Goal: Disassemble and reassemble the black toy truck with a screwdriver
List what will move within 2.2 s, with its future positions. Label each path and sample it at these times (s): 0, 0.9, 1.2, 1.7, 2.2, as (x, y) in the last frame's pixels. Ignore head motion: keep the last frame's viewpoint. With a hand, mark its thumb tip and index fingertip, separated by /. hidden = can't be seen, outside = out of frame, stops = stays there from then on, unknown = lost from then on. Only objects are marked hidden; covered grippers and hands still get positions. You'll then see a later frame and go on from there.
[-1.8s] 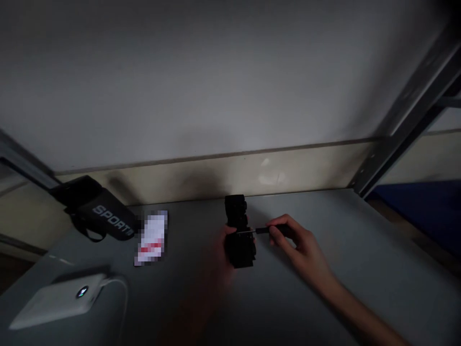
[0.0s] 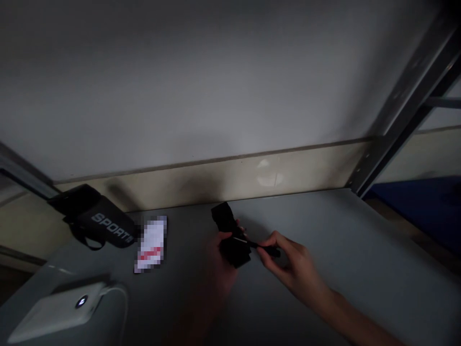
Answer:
black-handled screwdriver: (257, 246) (256, 247) (256, 245) (258, 241) (270, 230)
right hand: (260, 249)/(263, 255) (259, 251)/(261, 255) (260, 250)/(261, 254) (261, 246)/(263, 250) (277, 226)/(275, 231)

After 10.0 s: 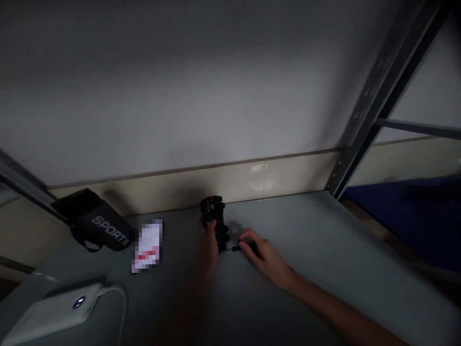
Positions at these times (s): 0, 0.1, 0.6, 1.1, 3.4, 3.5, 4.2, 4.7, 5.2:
black toy truck: (217, 223) (217, 222) (216, 222) (215, 222) hidden (216, 222) (221, 227) (222, 228) (226, 229)
black-handled screwdriver: (241, 248) (242, 247) (242, 249) (240, 248) (253, 232) (253, 230) (251, 234) (252, 234) (250, 229)
right hand: (242, 243)/(241, 243) (243, 243)/(242, 242) (240, 244)/(237, 240) (240, 249)/(235, 242) (253, 222)/(255, 232) (255, 220)/(256, 231) (255, 224)/(254, 231) (255, 223)/(256, 231) (257, 221)/(256, 228)

